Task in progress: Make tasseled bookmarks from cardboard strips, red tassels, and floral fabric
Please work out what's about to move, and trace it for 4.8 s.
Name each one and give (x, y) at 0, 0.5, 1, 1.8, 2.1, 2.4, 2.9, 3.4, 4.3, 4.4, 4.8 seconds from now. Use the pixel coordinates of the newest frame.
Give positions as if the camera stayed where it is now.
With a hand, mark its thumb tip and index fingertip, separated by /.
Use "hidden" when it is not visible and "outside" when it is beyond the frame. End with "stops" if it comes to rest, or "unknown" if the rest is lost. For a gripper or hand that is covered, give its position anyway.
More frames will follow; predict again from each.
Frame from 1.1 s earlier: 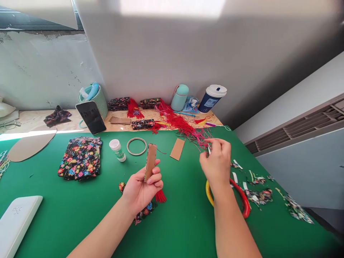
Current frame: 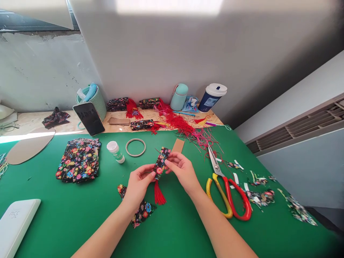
floral fabric-covered cardboard strip: (161, 163) (149, 181) (162, 166) (158, 162) (163, 162) (160, 165) (156, 167) stops
red tassel: (159, 194) (159, 194) (159, 194) (159, 194) (159, 194) (159, 194) (160, 197) (152, 181) (151, 173) stops
short thin red string: (157, 150) (157, 150) (157, 150) (157, 150) (157, 150) (157, 150) (160, 151) (158, 154) (153, 162) stops
left hand: (157, 171)/(157, 165) (146, 160)/(143, 154) (154, 168)/(150, 163) (158, 174)/(151, 176) (155, 176)/(158, 172) (140, 165)/(141, 162) (158, 184)/(151, 183) (152, 178)/(154, 181) (154, 169)/(151, 168) stops
right hand: (164, 159)/(167, 155) (153, 180)/(152, 176) (167, 164)/(166, 153) (160, 163)/(162, 150) (164, 159)/(166, 146) (162, 163)/(158, 158) (162, 155)/(161, 153) (163, 154)/(162, 157) (161, 161)/(161, 162) (160, 162)/(162, 160) (161, 163)/(160, 163)

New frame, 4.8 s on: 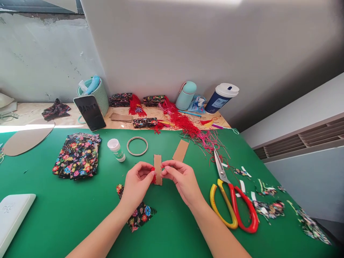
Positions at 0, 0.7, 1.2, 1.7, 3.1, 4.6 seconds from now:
left hand: (157, 171)/(154, 170) (158, 171)/(154, 170) (162, 174)/(156, 173) (162, 175)/(155, 174) (162, 176)/(155, 174) (159, 176)/(158, 175)
right hand: (164, 166)/(163, 165) (162, 163)/(161, 166) (162, 165)/(161, 168) (160, 167)/(159, 170) (158, 171)/(160, 172) (156, 171)/(156, 172)

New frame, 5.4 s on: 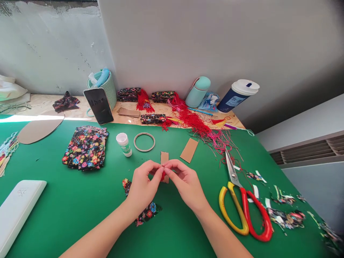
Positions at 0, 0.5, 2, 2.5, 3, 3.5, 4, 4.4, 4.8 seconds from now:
red tassel: (162, 175) (161, 169) (157, 166) (163, 170) (166, 175) (165, 175) (164, 178) (164, 180) (164, 183)
short thin red string: hidden hidden (165, 164) (169, 167) (167, 171) (166, 171) (172, 167) (169, 172) (168, 173)
left hand: (164, 167)/(165, 175) (158, 165)/(161, 168) (153, 161)/(156, 166) (158, 166)/(162, 170) (161, 170)/(164, 172) (162, 169)/(166, 173) (166, 171)/(174, 171) (170, 175)/(161, 157) (168, 171)/(157, 154)
right hand: (165, 167)/(165, 171) (166, 169)/(162, 166) (169, 165)/(168, 166) (176, 164)/(173, 166) (170, 172)/(172, 173) (168, 171)/(167, 172) (174, 167)/(170, 169) (171, 170)/(169, 172) (170, 170)/(167, 167)

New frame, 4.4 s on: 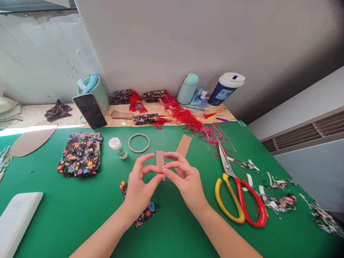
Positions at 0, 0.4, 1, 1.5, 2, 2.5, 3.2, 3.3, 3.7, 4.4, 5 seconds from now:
red tassel: (159, 179) (158, 182) (160, 181) (167, 183) (164, 197) stops
short thin red string: (162, 171) (161, 171) (162, 171) (166, 179) (162, 184) (162, 180) (161, 180) stops
left hand: (163, 173)/(153, 157) (161, 170)/(150, 154) (163, 172)/(155, 153) (151, 176)/(163, 166) (154, 182)/(163, 166) (165, 182)/(163, 169) (161, 182)/(163, 165) (161, 182)/(163, 165) (158, 183)/(163, 166) (156, 188)/(164, 181) (154, 190)/(164, 180)
right hand: (163, 169)/(162, 171) (162, 169)/(160, 166) (163, 169)/(162, 170) (169, 177)/(169, 182) (159, 180)/(159, 182) (160, 174)/(158, 175) (160, 172)/(160, 172) (160, 172)/(160, 171) stops

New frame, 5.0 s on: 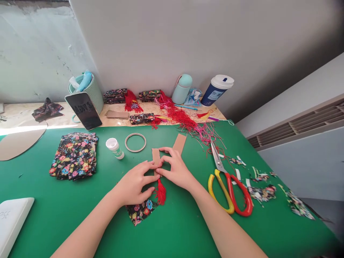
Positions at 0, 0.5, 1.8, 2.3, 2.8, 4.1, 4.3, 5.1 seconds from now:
right hand: (158, 169)/(160, 168) (157, 169)/(158, 166) (157, 167)/(156, 161) (157, 167)/(156, 160) (156, 166)/(157, 160) stops

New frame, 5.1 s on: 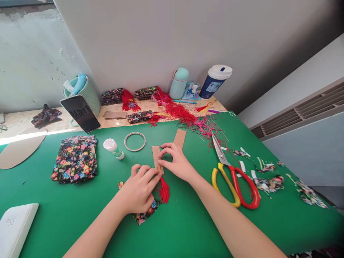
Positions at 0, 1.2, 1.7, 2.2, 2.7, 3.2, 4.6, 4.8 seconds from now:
thin white tape roll: (135, 141) (135, 141) (134, 146) (145, 153) (146, 156) (142, 156) (155, 162) (156, 162)
short piece of white tape: hidden hidden hidden hidden hidden (154, 163) (152, 176) (153, 178)
left hand: (150, 190)/(163, 174) (134, 165)/(142, 156) (129, 159)/(135, 151) (144, 166)/(150, 162) (150, 171)/(156, 166) (144, 167)/(150, 166) (151, 167)/(152, 173) (151, 167)/(153, 172)
right hand: (160, 161)/(160, 159) (160, 161)/(160, 159) (160, 161)/(160, 159) (158, 163)/(157, 151) (159, 165)/(157, 162) (161, 163)/(158, 166) (161, 187)/(152, 187) (165, 192)/(154, 190)

